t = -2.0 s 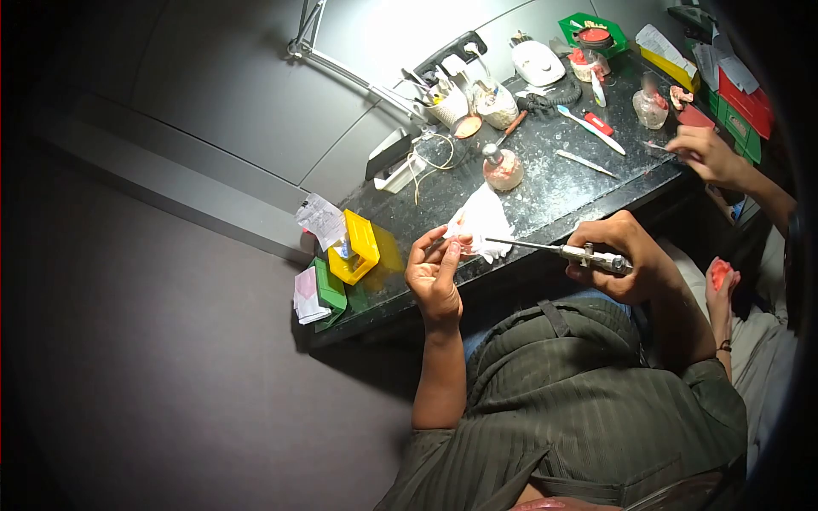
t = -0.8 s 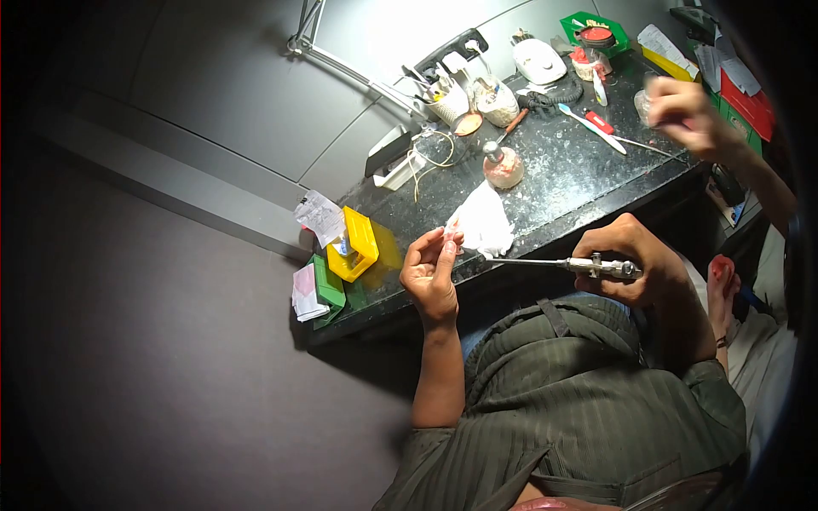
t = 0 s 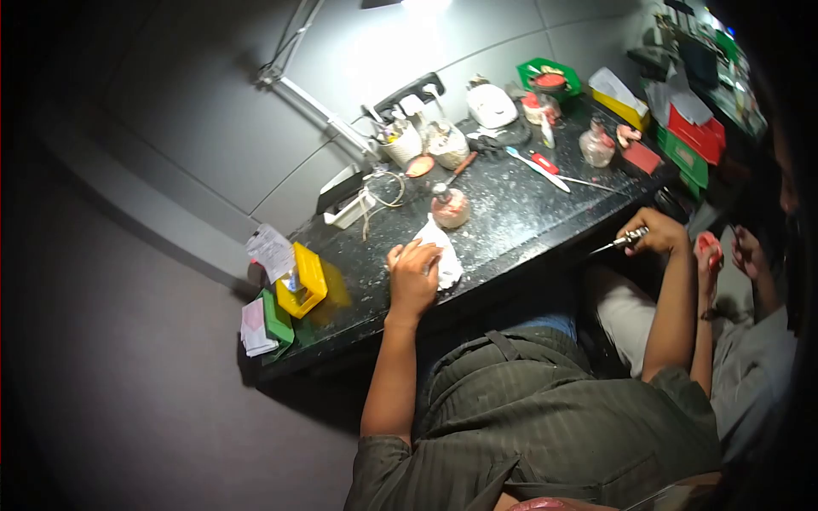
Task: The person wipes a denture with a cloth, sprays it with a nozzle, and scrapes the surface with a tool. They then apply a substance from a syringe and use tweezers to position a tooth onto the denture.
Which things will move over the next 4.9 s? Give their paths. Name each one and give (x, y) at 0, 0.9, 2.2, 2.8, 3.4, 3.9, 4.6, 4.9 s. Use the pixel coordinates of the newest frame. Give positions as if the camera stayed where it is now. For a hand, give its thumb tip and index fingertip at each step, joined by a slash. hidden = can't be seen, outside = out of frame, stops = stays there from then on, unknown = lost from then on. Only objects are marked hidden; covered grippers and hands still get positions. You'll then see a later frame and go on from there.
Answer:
left hand: (439, 256)/(440, 250) (355, 182)/(343, 174) (363, 181)/(344, 178) (319, 187)/(301, 188) (215, 176)/(178, 187) unknown
right hand: (629, 252)/(624, 239) (619, 249)/(631, 230) (346, 155)/(350, 156) (278, 179)/(265, 169) (186, 197)/(134, 200) (739, 176)/(732, 154) (724, 258)/(718, 246) (723, 259)/(717, 246)

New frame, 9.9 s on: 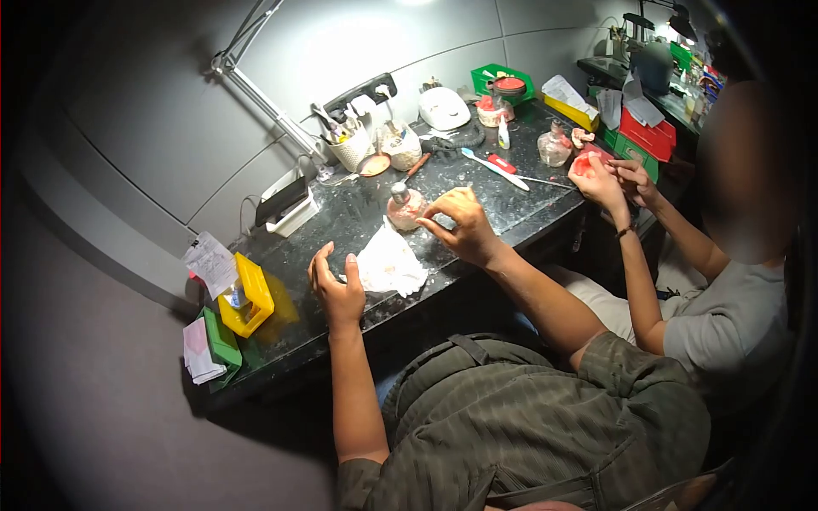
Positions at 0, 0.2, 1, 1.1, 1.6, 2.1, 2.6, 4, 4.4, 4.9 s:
left hand: (351, 255)/(333, 242) (350, 256)/(333, 243) (351, 257)/(340, 248) (351, 257)/(340, 248) (364, 261)/(359, 259) (377, 262)/(372, 245) (386, 269)/(380, 263) (373, 259)/(368, 253) (322, 175)/(324, 175) (319, 196)/(320, 190)
right hand: (422, 220)/(431, 217) (422, 221)/(430, 218) (421, 221)/(431, 222) (421, 221)/(431, 221) (410, 240)/(410, 230) (401, 249)/(396, 242) (436, 218)/(435, 203) (415, 213)/(406, 186) (360, 103)/(356, 96) (348, 106)/(350, 104)

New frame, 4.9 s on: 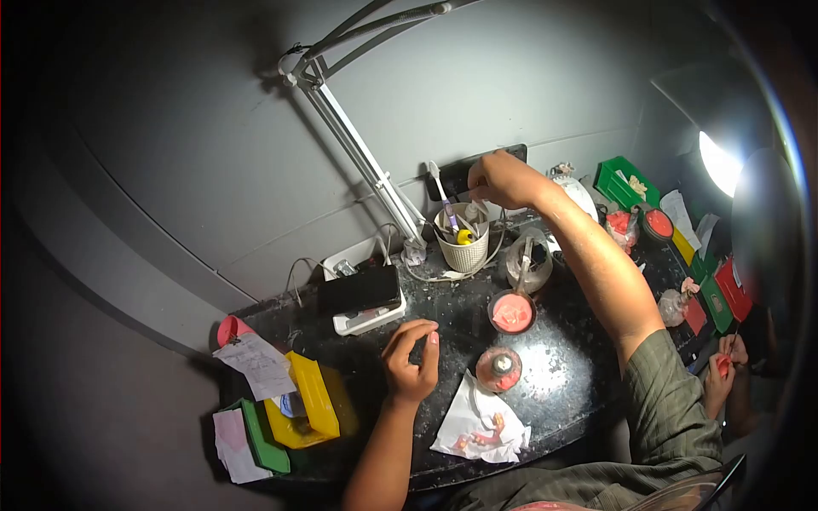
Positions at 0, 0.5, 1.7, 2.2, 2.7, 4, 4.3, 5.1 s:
white tool holder cup: (463, 241) (463, 241) (469, 265) stops
clear plastic ruler: hidden (432, 235) (422, 316) (418, 316) (423, 321) (414, 316) stops
metal scalpel handle: hidden hidden hidden hidden hidden (485, 209) (499, 203) (521, 248)
foil blade packet: hidden hidden (494, 254) (505, 229) hidden hidden hidden (569, 318)
left hand: (429, 331)/(433, 325) (429, 332)/(432, 323) (451, 275)/(438, 246) (451, 272)/(437, 245) (454, 275)/(441, 247) (449, 275)/(435, 247) stops
right hand: (478, 190)/(479, 185) (483, 239)/(485, 234) (506, 217)/(499, 205) (513, 199)/(504, 182) (493, 238)/(493, 222) (491, 227)/(486, 219) (504, 206)/(505, 202) (526, 258)/(510, 242)

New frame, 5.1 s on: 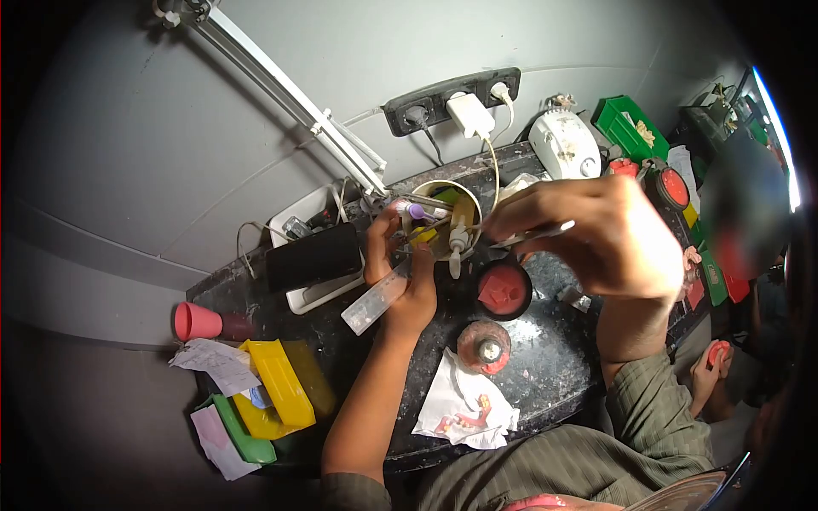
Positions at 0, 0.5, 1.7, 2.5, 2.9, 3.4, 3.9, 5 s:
clear plastic ruler: (377, 299) (385, 299) (393, 309) (359, 282) (373, 230) (410, 165) (480, 145) (418, 230)
metal scalpel handle: (530, 235) (482, 221) (485, 173) hidden hidden hidden hidden (616, 225)
left hand: (421, 238)/(396, 205) (425, 239)/(405, 204) (427, 246)/(419, 209) (423, 238)/(412, 201) (443, 214)/(425, 170) (483, 254)/(395, 173) (473, 252)/(403, 215) (468, 293)/(434, 252)
right hand: (535, 248)/(515, 226) (501, 229)/(472, 223) (485, 190)/(475, 178) (465, 224)/(452, 194) (456, 243)/(450, 191) (459, 207)/(462, 198) (483, 182)/(494, 171) (680, 213)/(676, 193)

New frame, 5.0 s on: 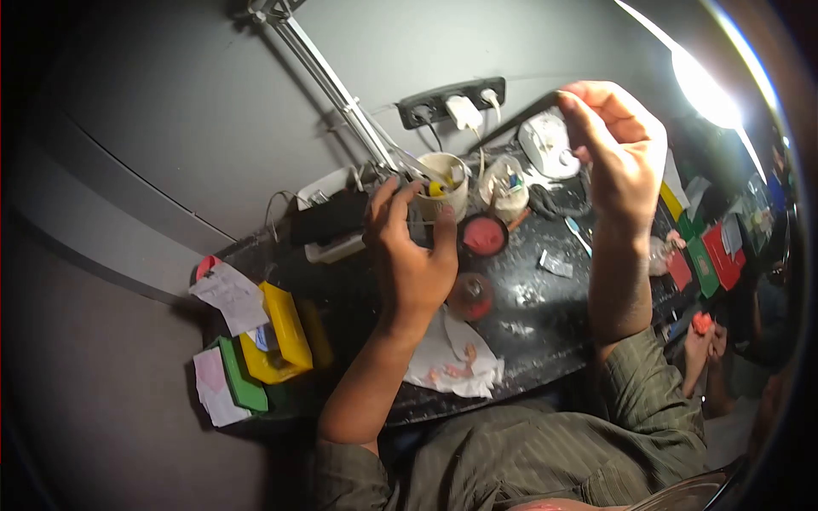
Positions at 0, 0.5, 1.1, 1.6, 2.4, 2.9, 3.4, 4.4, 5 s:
metal scalpel handle: (518, 121) (427, 363) (486, 406) (507, 405) (518, 351) (530, 381) (510, 381) (534, 397) (533, 405)
foil blade packet: (556, 264) (551, 261) (531, 354) (552, 368) (565, 321) (573, 307) stops
small scalpel blade: hidden hidden hidden (532, 392) (546, 382) (554, 376) (541, 379) (548, 390) (547, 402)
left hand: (446, 211)/(422, 181) (430, 357)/(447, 368) (519, 399)/(517, 386) (516, 397)/(519, 393) (542, 351)/(542, 333) (550, 374)/(546, 371) (526, 378)/(520, 380) (542, 399)/(544, 407) (543, 406)/(547, 413)
right hand: (558, 106)/(556, 98) (569, 267)/(576, 241) (556, 377)/(553, 372) (562, 411)/(566, 401) (604, 345)/(597, 344) (563, 377)/(560, 374) (550, 384)/(546, 377) (557, 381)/(553, 380) (555, 391)/(549, 390)

